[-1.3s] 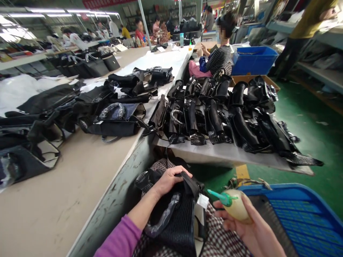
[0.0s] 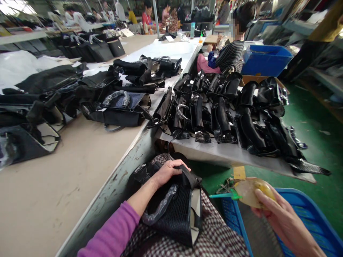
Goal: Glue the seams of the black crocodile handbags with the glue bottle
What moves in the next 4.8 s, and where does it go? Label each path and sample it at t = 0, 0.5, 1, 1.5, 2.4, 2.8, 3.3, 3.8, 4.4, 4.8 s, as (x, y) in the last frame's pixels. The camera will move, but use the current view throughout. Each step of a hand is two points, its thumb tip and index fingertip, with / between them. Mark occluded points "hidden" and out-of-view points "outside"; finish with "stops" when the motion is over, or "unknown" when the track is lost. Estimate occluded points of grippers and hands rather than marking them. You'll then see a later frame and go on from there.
glue bottle with green nozzle: (252, 193) (238, 186) (239, 185) (249, 186) (238, 189) (237, 190) (240, 206) (239, 196) (236, 191) (238, 198)
right hand: (254, 189)/(247, 183) (238, 185)/(239, 173) (238, 184)/(239, 174) (245, 189)/(245, 171) (238, 189)/(241, 180) (236, 190)/(237, 179) (240, 204)/(238, 189) (238, 199)/(240, 186) (237, 193)/(239, 182) (237, 198)/(238, 186)

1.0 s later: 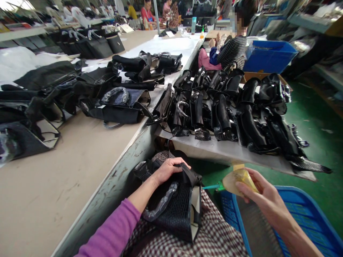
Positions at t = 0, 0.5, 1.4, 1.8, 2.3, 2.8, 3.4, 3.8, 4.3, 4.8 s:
glue bottle with green nozzle: (238, 182) (248, 183) (237, 186) (236, 187) (239, 202) (237, 193) (235, 188) (236, 195) (238, 205) (240, 207)
right hand: (236, 181)/(239, 172) (244, 186)/(244, 168) (237, 186)/(240, 177) (235, 187)/(236, 177) (239, 201)/(237, 187) (237, 196)/(239, 183) (235, 190)/(238, 179) (236, 195)/(237, 183) (238, 205)/(237, 190) (240, 209)/(239, 193)

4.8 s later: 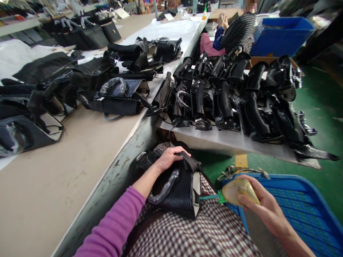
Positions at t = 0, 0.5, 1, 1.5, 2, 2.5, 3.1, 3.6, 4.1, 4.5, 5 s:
glue bottle with green nozzle: (238, 193) (281, 185) (287, 206) (270, 205) (276, 217) (279, 223) (287, 215) (295, 211) (302, 206) (299, 202) (263, 174)
black crocodile handbag: (173, 186) (180, 155) (188, 173) (193, 176) (192, 184) (189, 194) (188, 192) (192, 180) (190, 172) (184, 140) (182, 156)
left hand: (188, 158)/(191, 157) (176, 145)/(184, 144) (191, 176)/(197, 183) (196, 177)/(196, 188) (194, 190)/(198, 202) (192, 202)/(195, 212) (187, 199)/(193, 208) (196, 182)/(197, 191) (195, 158)/(213, 153) (180, 132)/(194, 126) (182, 161)/(197, 153)
right hand: (238, 194)/(238, 180) (284, 183)/(275, 175) (292, 205)/(283, 194) (273, 208)/(277, 193) (276, 219)/(278, 201) (278, 229)/(280, 207) (289, 219)/(289, 201) unknown

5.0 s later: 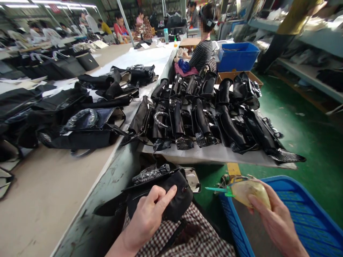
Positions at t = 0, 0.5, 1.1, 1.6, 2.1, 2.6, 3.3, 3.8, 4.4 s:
glue bottle with green nozzle: (249, 193) (228, 179) (234, 181) (234, 187) (237, 197) (236, 193) (238, 199) (238, 199) (273, 207)
black crocodile handbag: (159, 193) (158, 197) (158, 200) (160, 204) (162, 209) (162, 207) (163, 208) (164, 208) (157, 197)
left hand: (161, 199)/(175, 187) (162, 205)/(175, 192) (167, 212)/(178, 198) (170, 220)/(181, 205) (171, 240)/(184, 220) (172, 233)/(184, 216) (174, 235)/(186, 217) (175, 234)/(186, 216) (154, 207)/(165, 197)
right hand: (249, 193)/(250, 182) (228, 181)/(230, 169) (233, 183)/(236, 172) (233, 184)/(231, 178) (235, 193)/(232, 190) (236, 192)/(240, 184) (237, 195)/(234, 191) (236, 195)/(235, 190) (273, 215)/(257, 195)

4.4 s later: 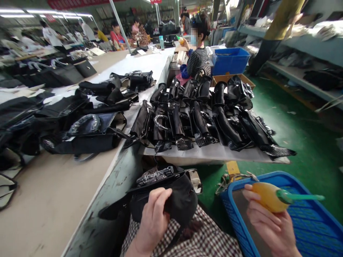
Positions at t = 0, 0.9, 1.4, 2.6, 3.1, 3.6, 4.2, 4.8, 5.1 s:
glue bottle with green nozzle: (270, 197) (260, 200) (235, 186) (242, 171) (258, 202) (242, 195) (245, 210) (250, 219) (245, 200)
black crocodile handbag: (162, 194) (180, 217) (173, 232) (160, 213) (177, 204) (179, 200) stops
left hand: (159, 203)/(170, 193) (136, 207)/(133, 207) (173, 242)/(157, 213) (157, 182)/(165, 184) (195, 175)/(192, 175) (196, 173)/(193, 173) stops
right hand: (269, 204)/(255, 188) (277, 198)/(240, 182) (241, 181)/(223, 184) (248, 167)/(238, 167) (258, 201)/(254, 184) (242, 198)/(243, 181) (245, 212)/(241, 193) (250, 220)/(246, 200) (244, 203)/(247, 186)

